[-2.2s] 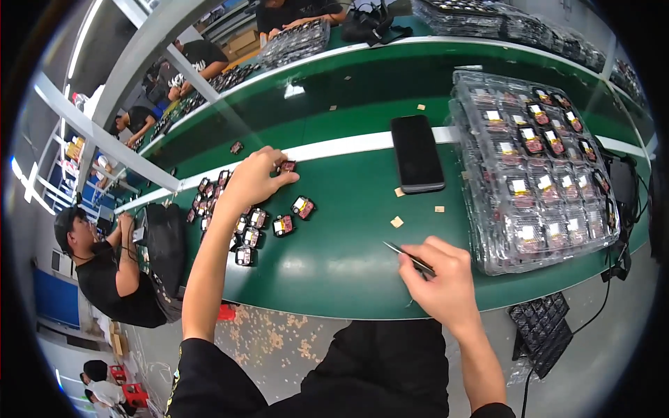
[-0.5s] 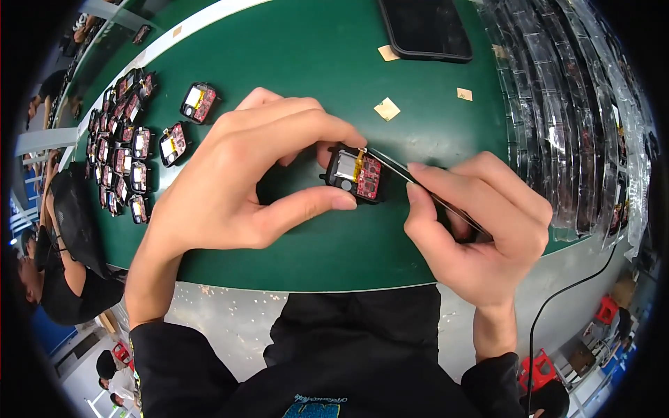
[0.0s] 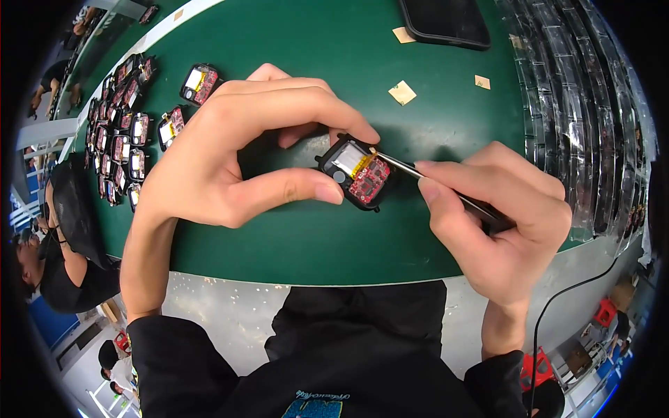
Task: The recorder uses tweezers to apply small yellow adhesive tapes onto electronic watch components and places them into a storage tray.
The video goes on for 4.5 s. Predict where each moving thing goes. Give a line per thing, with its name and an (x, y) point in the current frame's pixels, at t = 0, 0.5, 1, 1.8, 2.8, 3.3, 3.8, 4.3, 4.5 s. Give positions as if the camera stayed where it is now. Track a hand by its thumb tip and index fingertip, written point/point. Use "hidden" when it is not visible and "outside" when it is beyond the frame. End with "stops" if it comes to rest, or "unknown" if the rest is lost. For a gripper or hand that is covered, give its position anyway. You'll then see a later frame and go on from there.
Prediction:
metal tweezers: (439, 185) (436, 191) (434, 191) (432, 195) (437, 171) (424, 158) (425, 163) (428, 170) (451, 160)
black watch component with red circuit board: (355, 172) (358, 177) (354, 177) (348, 178) (330, 172) hidden hidden hidden hidden
black watch component with red circuit board: hidden hidden hidden hidden hidden hidden hidden outside (305, 44)
left hand: (329, 225)/(357, 139) (329, 220)/(355, 149) (323, 220)/(350, 150) (319, 218)/(344, 147) (321, 207)/(342, 140) unknown
right hand: (438, 189)/(428, 169) (434, 193)/(425, 172) (434, 195)/(421, 173) (430, 192)/(417, 174) (424, 161)/(426, 143) (414, 158)/(417, 134) (416, 165)/(418, 147) (418, 168)/(417, 146) (444, 152)/(444, 136)

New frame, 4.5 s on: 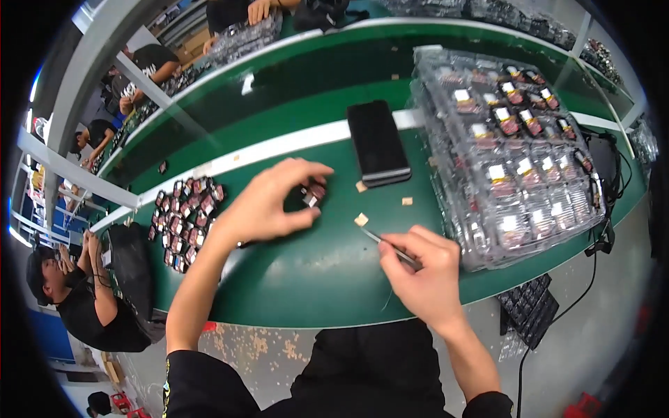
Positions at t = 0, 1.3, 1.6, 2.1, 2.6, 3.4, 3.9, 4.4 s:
metal tweezers: (392, 249) (382, 264) (383, 262) (379, 262) (381, 266) (389, 257) (377, 254) (374, 252)
black watch component with red circuit board: (311, 193) (342, 261) (342, 259) (341, 260) (337, 261) (338, 265) (352, 187) (540, 111)
left hand: (311, 214)/(331, 172) (334, 289)/(342, 242) (334, 288)/(341, 238) (331, 283)/(337, 237) (329, 289)/(338, 242) (328, 286)/(340, 247) (356, 215)/(358, 163) (537, 128)/(543, 111)
right hand: (387, 245)/(386, 237) (382, 263)/(374, 254) (382, 263)/(375, 252) (382, 263)/(372, 250) (381, 266)/(370, 255) (383, 254)/(381, 243) (372, 256)/(372, 244) (370, 255)/(373, 247)

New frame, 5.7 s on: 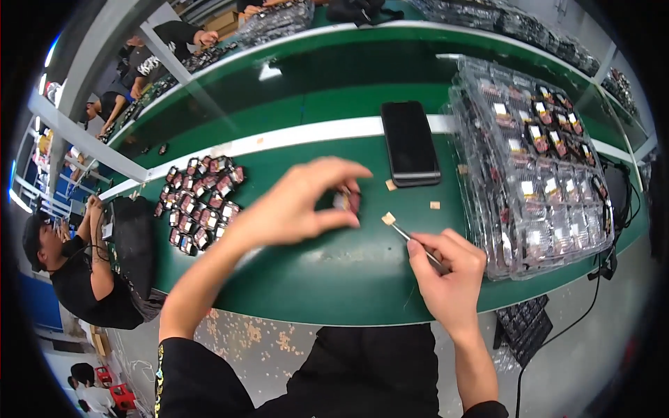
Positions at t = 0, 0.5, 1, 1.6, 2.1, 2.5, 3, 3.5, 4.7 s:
metal tweezers: (418, 247) (420, 247) (411, 262) (410, 261) (404, 258) (407, 261) (408, 261) (406, 266) (396, 251)
black watch component with red circuit board: (348, 199) (367, 242) (370, 252) (371, 248) (371, 248) (363, 251) (362, 253) (362, 255) (593, 176)
left hand: (355, 226)/(368, 178) (351, 261)/(368, 222) (352, 271)/(374, 233) (354, 270)/(369, 230) (355, 268)/(367, 232) (347, 272)/(365, 233) (348, 269)/(365, 234) (349, 270)/(362, 240) (587, 198)/(594, 163)
right hand: (416, 244)/(417, 239) (418, 247)/(417, 235) (408, 262)/(405, 252) (408, 261)/(402, 245) (406, 261)/(400, 247) (408, 264)/(400, 252) (408, 264)/(399, 252) (406, 267)/(398, 255) (392, 252)/(391, 243)

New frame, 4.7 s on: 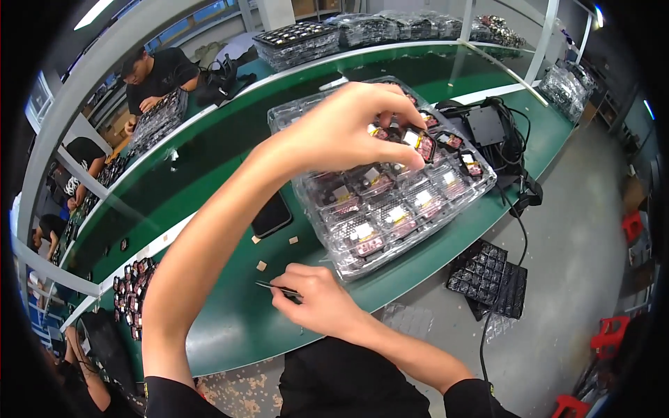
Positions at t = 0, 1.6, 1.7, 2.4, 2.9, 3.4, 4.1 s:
metal tweezers: (280, 289) (298, 276) (300, 276) (291, 296) stops
left hand: (417, 167)/(419, 130) (265, 325)/(260, 276) (265, 324)/(258, 274) (258, 322)/(255, 288) stops
right hand: (277, 291)/(274, 284) (295, 277)/(293, 272) (296, 277)/(294, 271) (293, 297)/(286, 291) (292, 297)/(283, 290) stops

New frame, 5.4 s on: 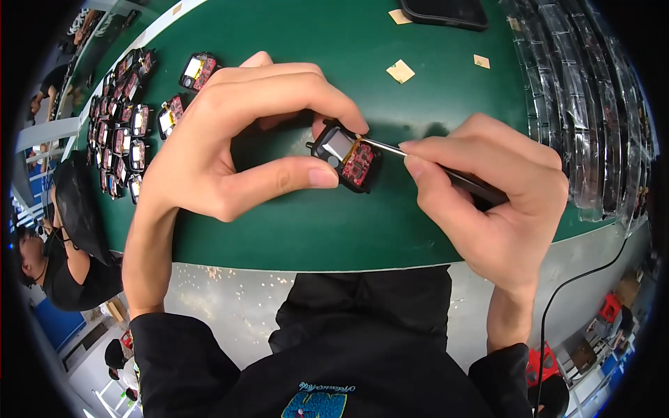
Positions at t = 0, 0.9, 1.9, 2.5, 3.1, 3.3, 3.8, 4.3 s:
metal tweezers: (431, 167) (434, 170) (458, 145) (423, 132) (443, 138) (436, 139) (441, 141) (453, 136)
black watch component with red circuit board: hidden hidden hidden hidden hidden hidden outside (305, 87)
left hand: (320, 200)/(348, 123) (309, 195)/(344, 128) (343, 185)/(359, 118) unknown
right hand: (425, 167)/(414, 151) (429, 170)/(415, 153) (447, 139)/(452, 123) (414, 136)/(415, 115) (434, 137)/(431, 118) (427, 138)/(425, 119) (428, 141)/(427, 124) (448, 129)/(448, 113)

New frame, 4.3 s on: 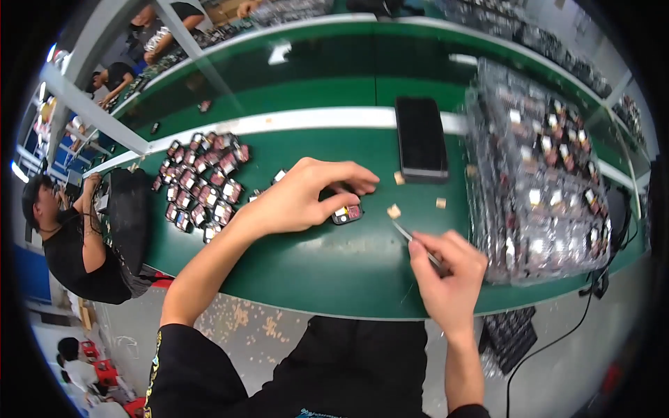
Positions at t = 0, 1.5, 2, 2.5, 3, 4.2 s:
metal tweezers: (420, 247) (413, 258) (413, 260) (411, 264) (410, 266) (409, 249)
black watch component with red circuit board: (346, 211) (371, 244) (368, 247) (366, 248) (365, 250) (371, 150)
left hand: (356, 201)/(374, 180) (364, 271)/(380, 225) (356, 276)/(377, 234) (353, 279)/(375, 236) (353, 280)/(371, 240) (373, 163)/(367, 135)
right hand: (418, 243)/(419, 234) (412, 259)/(407, 246) (410, 262)/(403, 247) (410, 266)/(402, 253) (408, 266)/(400, 254) (403, 250)/(405, 236)

